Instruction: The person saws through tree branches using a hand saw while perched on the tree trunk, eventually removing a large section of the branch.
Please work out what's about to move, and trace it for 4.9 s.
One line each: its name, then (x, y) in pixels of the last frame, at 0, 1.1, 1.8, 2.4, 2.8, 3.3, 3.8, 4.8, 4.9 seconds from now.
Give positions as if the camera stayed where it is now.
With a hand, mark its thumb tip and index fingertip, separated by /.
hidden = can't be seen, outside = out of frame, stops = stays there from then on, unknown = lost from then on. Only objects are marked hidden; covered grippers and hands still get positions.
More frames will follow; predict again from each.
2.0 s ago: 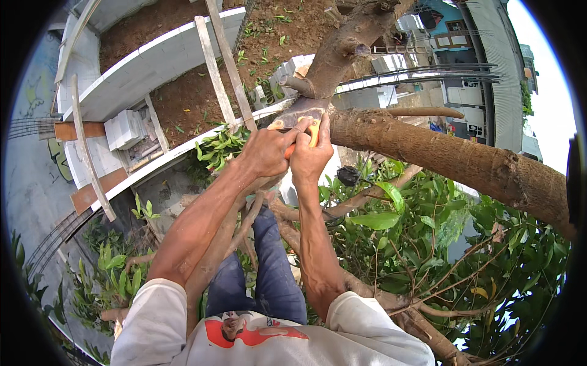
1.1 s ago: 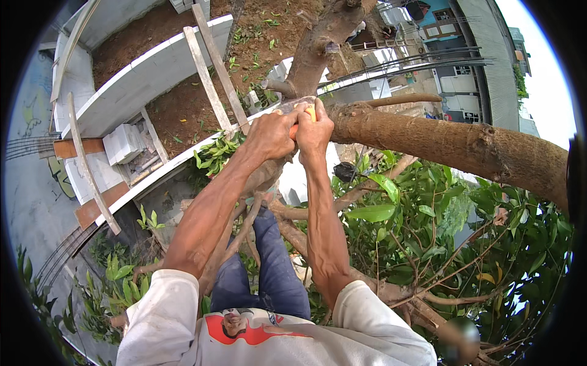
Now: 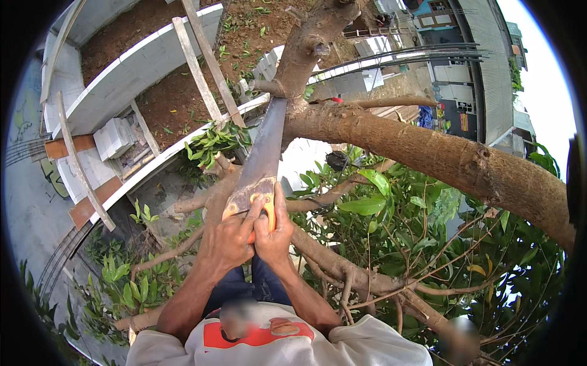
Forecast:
hand saw with orange handle: (261, 169) (278, 255) (468, 195) (487, 133) (482, 131) (486, 127) (496, 120) hidden hidden
long curved branch section with stubs: (314, 38) (314, 38) (314, 38) outside outside (102, 22) (51, 142) hidden hidden
left hand: (257, 211)/(269, 179) (273, 315)/(285, 283) (337, 113)/(329, 46) unknown
right hand: (266, 203)/(283, 174) (289, 292)/(297, 266) (431, 205)/(469, 176) (412, 172)/(473, 158) (426, 208)/(467, 164) (449, 168)/(485, 173) (451, 153)/(495, 168) (458, 139)/(491, 153) (456, 139)/(488, 151)

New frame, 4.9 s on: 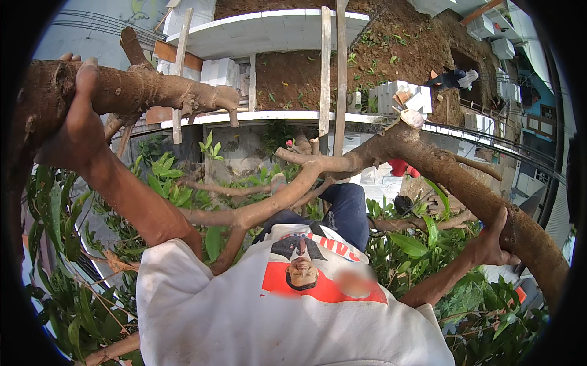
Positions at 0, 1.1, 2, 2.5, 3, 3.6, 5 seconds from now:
hand saw with orange handle: hidden (513, 271) (521, 205) hidden hidden hidden (536, 208)
long curved branch section with stubs: (83, 90) (164, 82) (172, 86) (221, 84) (225, 55) (186, 27) (284, 82)
left hand: (84, 64)/(59, 61) (206, 88)/(192, 75) (209, 94)/(198, 80) (231, 106)/(224, 97) (232, 103)/(219, 91) (218, 29)/(209, 27) (290, 217)/(281, 197)
right hand: (503, 207)/(521, 231) (507, 219)/(520, 243) (499, 217)/(527, 249) (522, 236)/(537, 254) unknown

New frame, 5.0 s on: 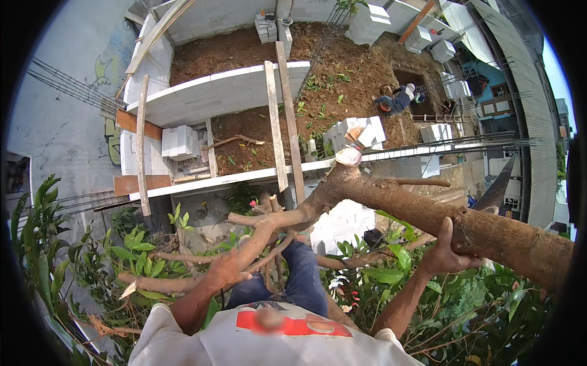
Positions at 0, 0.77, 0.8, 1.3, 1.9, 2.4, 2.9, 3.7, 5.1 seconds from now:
hand saw with orange handle: (495, 192) (385, 270) (376, 273) (323, 310) hidden hidden hidden (305, 315) (304, 313)
left hand: (253, 275)/(242, 258) (237, 263)/(230, 245) (237, 262)/(230, 245) (246, 267)/(238, 262) (252, 257)/(241, 252) (282, 238)/(268, 225) (246, 262)/(233, 249) (242, 264)/(231, 250) (244, 263)/(230, 241)
right hand: (452, 218)/(483, 237) (374, 286)/(383, 287) (366, 290)/(375, 291) (326, 318)/(327, 321) (307, 306)/(311, 308) (324, 283)/(325, 284) (301, 317)/(302, 318) stops

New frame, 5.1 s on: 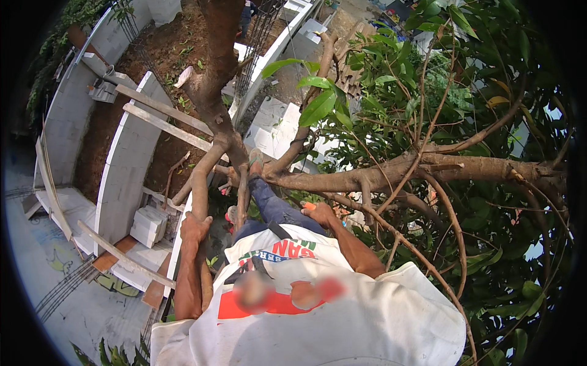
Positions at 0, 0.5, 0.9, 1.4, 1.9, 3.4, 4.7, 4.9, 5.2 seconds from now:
hand saw with orange handle: (308, 207) (308, 205) (307, 198) (300, 194) (272, 169) (249, 137) (248, 143) (247, 130) (248, 147)
left hand: (213, 220)/(192, 217) (216, 223)/(194, 220) (217, 221)/(197, 217) (215, 225)/(197, 220) (214, 224)/(196, 220) (206, 237)/(189, 235) stops
right hand: (303, 212)/(314, 214) (301, 211)/(315, 209) (305, 205)/(315, 199) (294, 203)/(309, 197) (282, 177)/(285, 183) (263, 147)/(258, 147) (261, 154)/(255, 154) (258, 141)/(255, 141) (262, 159)/(256, 158)

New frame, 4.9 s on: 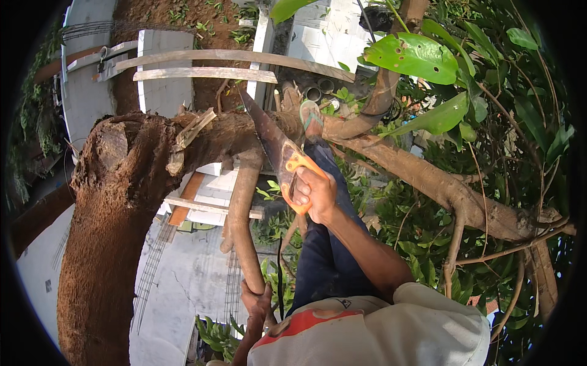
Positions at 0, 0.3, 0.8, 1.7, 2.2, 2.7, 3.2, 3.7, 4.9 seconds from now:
hand saw with orange handle: (280, 149) (289, 185) (291, 189) (258, 113) (278, 156) (279, 166) (275, 159) (273, 148) (265, 138)
left hand: (269, 283)/(252, 279) (267, 285)/(252, 281) (269, 285)/(252, 281) (261, 141)/(277, 142) (274, 191)/(289, 194) (279, 211)/(293, 208) (276, 200)/(289, 203) (270, 186)/(285, 189) (271, 179)/(285, 181)
right hand: (304, 170)/(298, 169) (315, 212)/(306, 202) (318, 217)/(309, 211) (281, 116)/(273, 111) (293, 177)/(291, 159) (295, 192)/(292, 172) (292, 185)/(288, 164) (288, 172)/(286, 156) (283, 159)/(280, 143)

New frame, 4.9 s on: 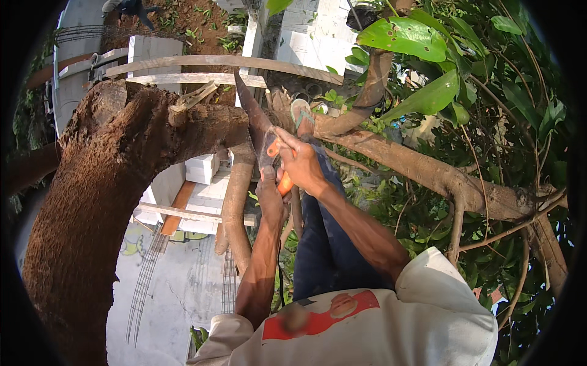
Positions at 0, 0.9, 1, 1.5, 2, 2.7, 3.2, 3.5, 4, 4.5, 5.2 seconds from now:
hand saw with orange handle: (260, 128) (250, 105) (267, 139) (268, 144) (266, 146) (269, 161) (266, 157) (270, 153) (266, 155) (267, 152) (273, 170)
left hand: (267, 171)/(281, 173) (261, 150)/(275, 156) (269, 184)/(282, 187) (269, 182)/(282, 184) (269, 190)/(280, 186) (271, 211)/(283, 209) (272, 209)/(282, 206) (268, 196)/(279, 196) (269, 194)/(280, 192) (273, 196)/(284, 196) (268, 200)/(280, 198)
right hand: (279, 149)/(275, 133) (271, 129)/(269, 112) (285, 169)/(283, 151) (285, 163)/(282, 145) (283, 169)/(281, 150) (290, 191)/(287, 170) (288, 192)/(286, 171) (284, 186)/(282, 167) (285, 179)/(282, 160) (286, 181)/(285, 162) (285, 186)/(284, 164)

